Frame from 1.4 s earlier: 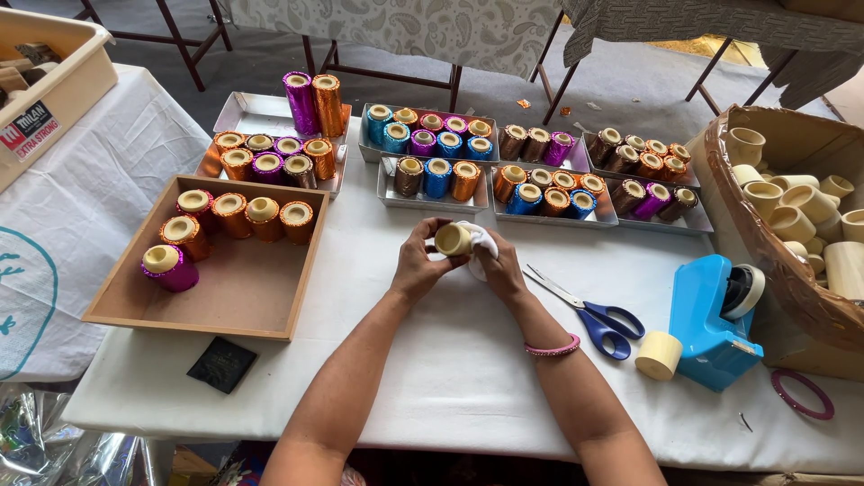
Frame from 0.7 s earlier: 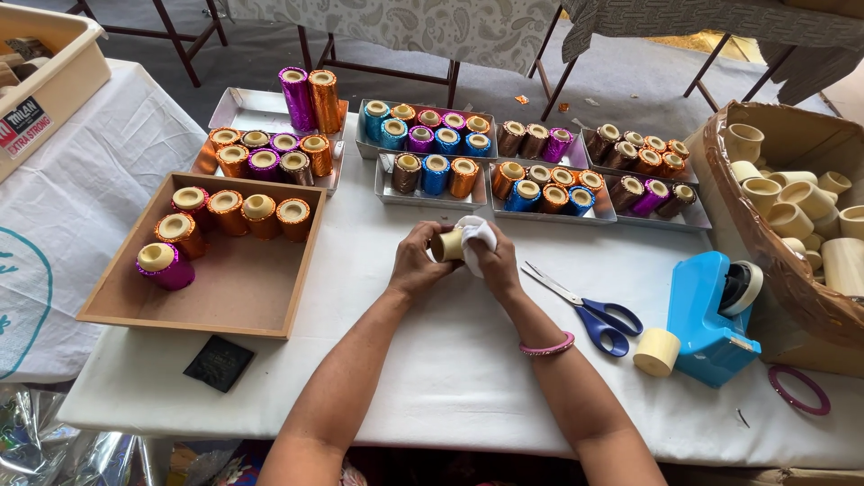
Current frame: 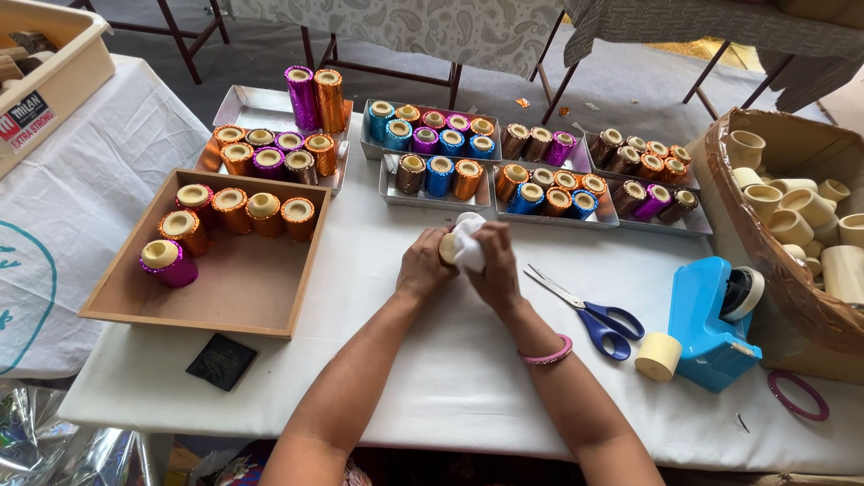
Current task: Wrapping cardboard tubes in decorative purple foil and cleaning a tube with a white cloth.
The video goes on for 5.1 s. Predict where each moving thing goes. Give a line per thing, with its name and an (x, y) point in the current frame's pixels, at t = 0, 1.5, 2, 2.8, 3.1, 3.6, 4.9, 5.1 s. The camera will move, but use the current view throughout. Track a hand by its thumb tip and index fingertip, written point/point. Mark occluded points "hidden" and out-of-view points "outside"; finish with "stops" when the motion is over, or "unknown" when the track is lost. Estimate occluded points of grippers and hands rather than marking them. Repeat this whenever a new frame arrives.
small cream tube: (450, 248) (451, 242) (436, 229) (450, 244) (453, 244) (453, 249) (439, 263) (445, 265)
white cloth: (468, 243) (473, 241) (464, 238) (469, 250) (470, 250) (467, 261) (460, 237) (455, 240)
left hand: (462, 264)/(451, 228) (459, 256)/(447, 226) (432, 223)/(438, 218) (461, 258)/(455, 226) (461, 241)/(453, 230) (437, 227)/(439, 235) stops
right hand: (461, 262)/(474, 236) (464, 255)/(470, 231) (454, 266)/(455, 233) (454, 272)/(464, 223) (453, 265)/(463, 224) (448, 258)/(451, 234) stops

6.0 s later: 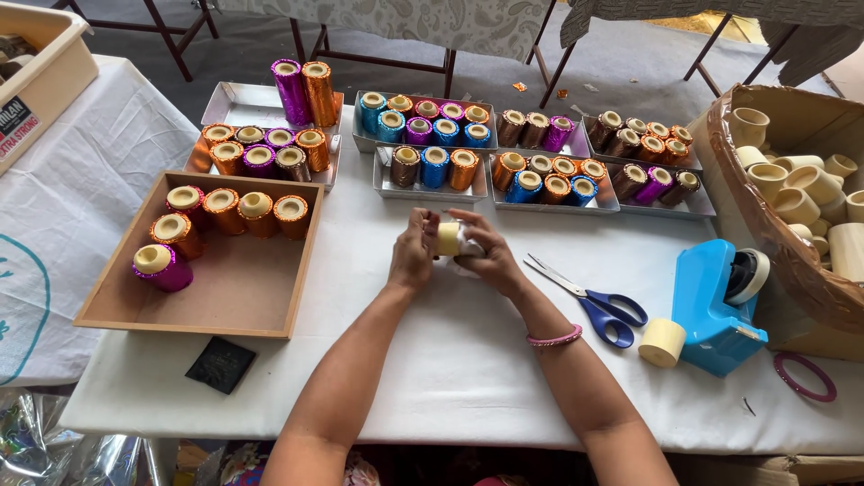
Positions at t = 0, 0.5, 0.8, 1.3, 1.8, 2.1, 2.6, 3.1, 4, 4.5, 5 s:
white cloth: (468, 243) (449, 229) (482, 236) (450, 232) (453, 235) (456, 232) (470, 225) (465, 224) (465, 245) (466, 231) (468, 236)
left hand: (438, 221)/(435, 217) (428, 219)/(436, 224) (450, 230)/(448, 229) (428, 221)/(437, 227) (417, 210)/(426, 226) (434, 215)/(432, 225) (461, 249)/(449, 211) (438, 219)/(441, 218) (444, 221)/(442, 221) (460, 253)/(448, 215) (457, 255)/(455, 213)
right hand: (454, 262)/(452, 246) (440, 260)/(433, 230) (483, 218)/(484, 217) (438, 258)/(445, 235) (439, 266)/(429, 252) (448, 242)/(452, 221) (459, 238)/(467, 216) (445, 256)/(451, 231) (462, 229)/(455, 223) (462, 246)/(458, 222) (453, 239)/(470, 218)

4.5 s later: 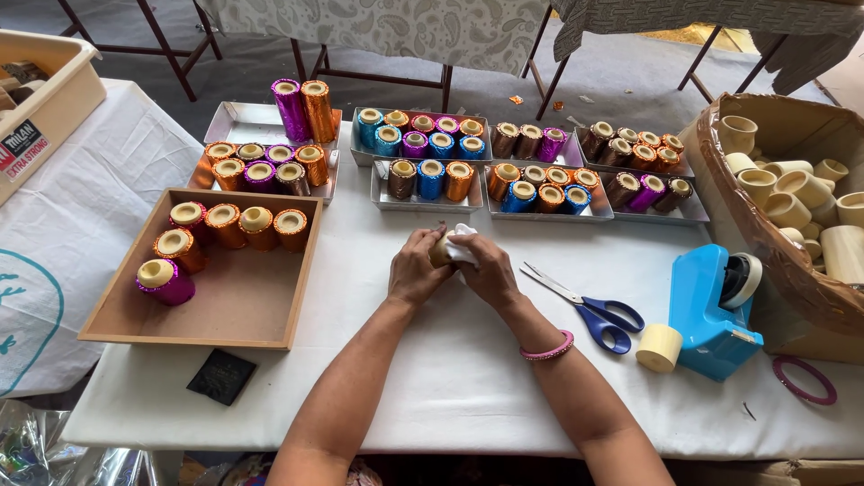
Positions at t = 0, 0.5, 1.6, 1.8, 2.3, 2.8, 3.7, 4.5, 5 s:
left hand: (455, 265)/(443, 228) (452, 267)/(449, 226) (451, 257)/(433, 230) (451, 260)/(433, 225) (447, 259)/(437, 230) (450, 241)/(439, 234) (462, 252)/(440, 235) (433, 231)/(436, 236) (441, 235)/(438, 242)
right hand: (457, 258)/(452, 234) (448, 252)/(464, 230) (438, 261)/(452, 218) (450, 259)/(454, 224) (436, 270)/(436, 235) (453, 264)/(464, 247) (464, 252)/(477, 235) (471, 246)/(481, 229) (458, 246)/(461, 235)

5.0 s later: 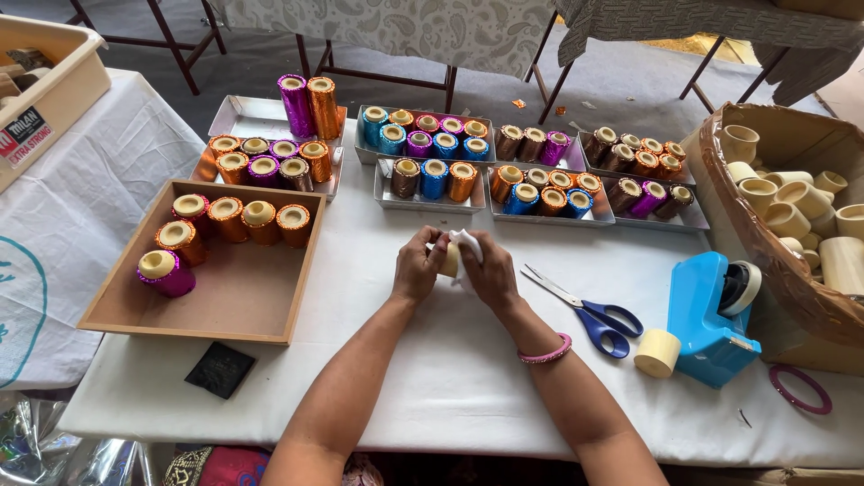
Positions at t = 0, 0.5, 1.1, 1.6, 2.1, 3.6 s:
white cloth: (467, 248) (451, 252) (464, 252) (470, 253) (460, 258) (444, 236)
left hand: (444, 234)/(441, 241) (429, 230)/(434, 242) (437, 231)/(443, 227) (446, 240)/(441, 236) (458, 263)/(448, 229) (440, 238)/(445, 227)
right hand: (461, 246)/(464, 235) (433, 265)/(443, 235) (442, 265)/(459, 246) (456, 246)/(457, 228) (451, 263)/(456, 243) (435, 263)/(444, 242)

